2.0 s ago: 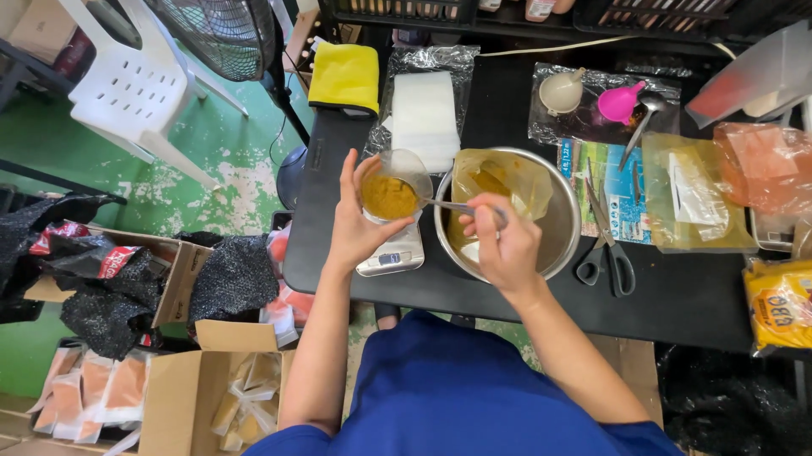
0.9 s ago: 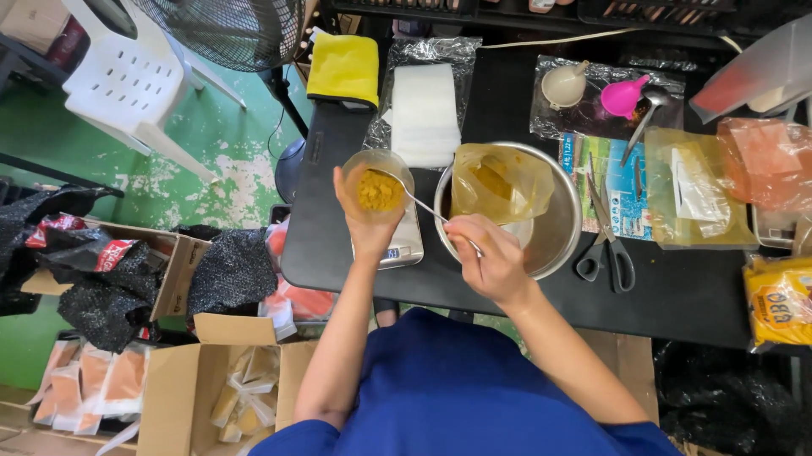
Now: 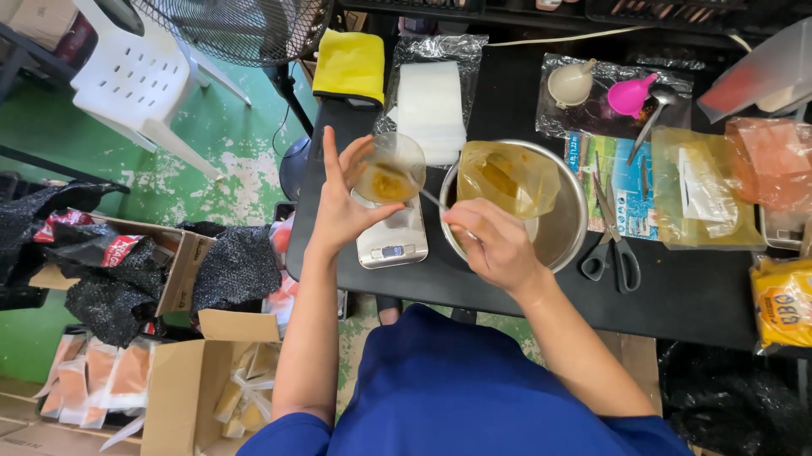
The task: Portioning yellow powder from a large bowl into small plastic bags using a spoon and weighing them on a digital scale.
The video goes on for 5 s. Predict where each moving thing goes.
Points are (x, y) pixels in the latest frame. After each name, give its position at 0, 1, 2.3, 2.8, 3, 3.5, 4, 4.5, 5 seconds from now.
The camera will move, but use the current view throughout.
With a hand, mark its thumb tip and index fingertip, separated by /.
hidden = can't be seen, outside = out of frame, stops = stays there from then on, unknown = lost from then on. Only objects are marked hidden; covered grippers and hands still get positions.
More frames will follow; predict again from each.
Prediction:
metal spoon: (429, 196) (516, 188) (545, 151) (445, 164) (441, 166) (435, 180) (419, 188) (408, 206) (460, 185)
clear plastic funnel: (388, 170) (389, 173) (389, 173) (389, 173) (389, 173) (385, 168) (370, 179) (375, 190) (388, 181)
left hand: (404, 206)/(321, 126) (401, 216)/(319, 141) (407, 210)/(322, 134) (410, 205)/(328, 130) (408, 205)/(325, 129) (408, 207)/(318, 134) (395, 207)/(315, 173) (405, 220)/(321, 179) (403, 208)/(334, 167)
right hand: (449, 220)/(440, 217) (524, 183)/(516, 183) (615, 144)/(599, 140) (497, 166)/(480, 163) (490, 169)/(474, 168) (457, 190)/(448, 189) (454, 204)/(440, 200) (438, 231)/(426, 230) (508, 212)/(490, 208)

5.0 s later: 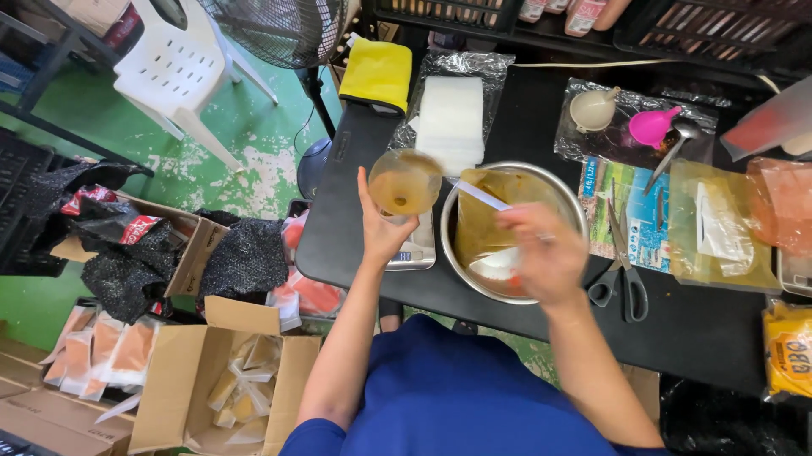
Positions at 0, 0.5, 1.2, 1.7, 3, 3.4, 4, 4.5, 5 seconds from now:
metal spoon: (475, 193) (518, 206) (551, 210) (578, 193) (459, 175) (462, 168) (455, 182) (448, 193) (595, 160)
large steel bowl: (514, 233) (514, 233) (543, 223) stops
left hand: (416, 214)/(354, 167) (443, 259)/(421, 240) (478, 251)/(462, 221) (453, 260)/(453, 243) (427, 207)/(348, 144) (423, 210)/(345, 135) (420, 209)/(342, 130) stops
right hand: (519, 223)/(501, 218) (525, 207)/(520, 205) (588, 205)/(574, 200) (634, 204)/(623, 198) (502, 164)/(489, 163) (516, 156)/(498, 155) (484, 185)/(471, 185) (471, 201)/(461, 203) (661, 184)/(640, 175)

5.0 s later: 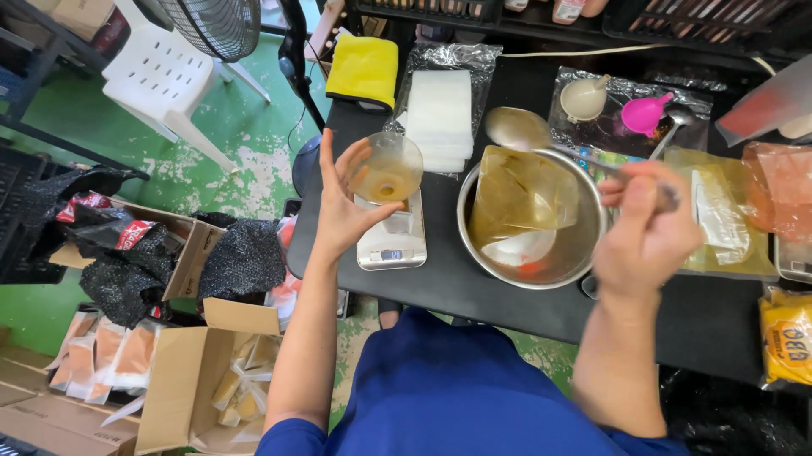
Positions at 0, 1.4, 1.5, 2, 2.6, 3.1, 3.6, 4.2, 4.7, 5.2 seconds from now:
metal spoon: (577, 155) (592, 199) (602, 202) (554, 161) (449, 180) (435, 182) (434, 180) (451, 175) (468, 166) (464, 174)
right hand: (643, 178)/(623, 169) (654, 209)/(638, 201) (668, 213)/(654, 205) (633, 156)/(616, 154) (499, 175)/(483, 173) (471, 184)/(459, 183) (476, 179)/(461, 181) (508, 166)/(490, 165) (538, 162)/(523, 160) (529, 169)/(514, 168)

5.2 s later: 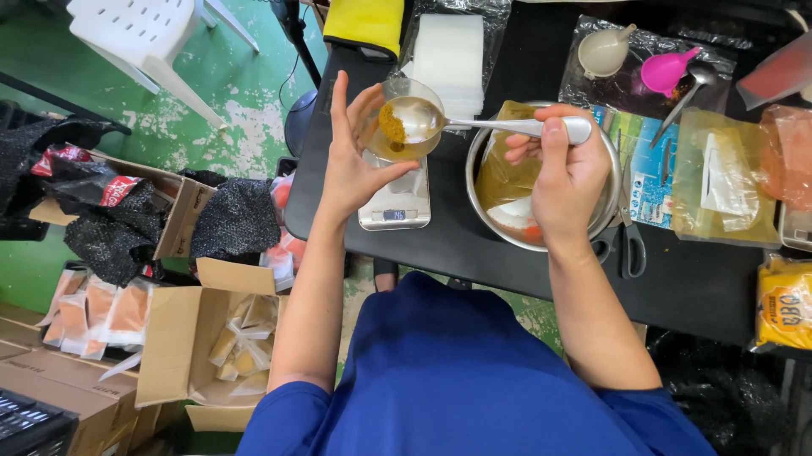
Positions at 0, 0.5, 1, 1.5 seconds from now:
metal spoon: (482, 124) (477, 126) (438, 159) (577, 150)
right hand: (556, 119)/(537, 118) (541, 128)/(520, 125) (468, 182)/(455, 181) (610, 138)/(598, 136)

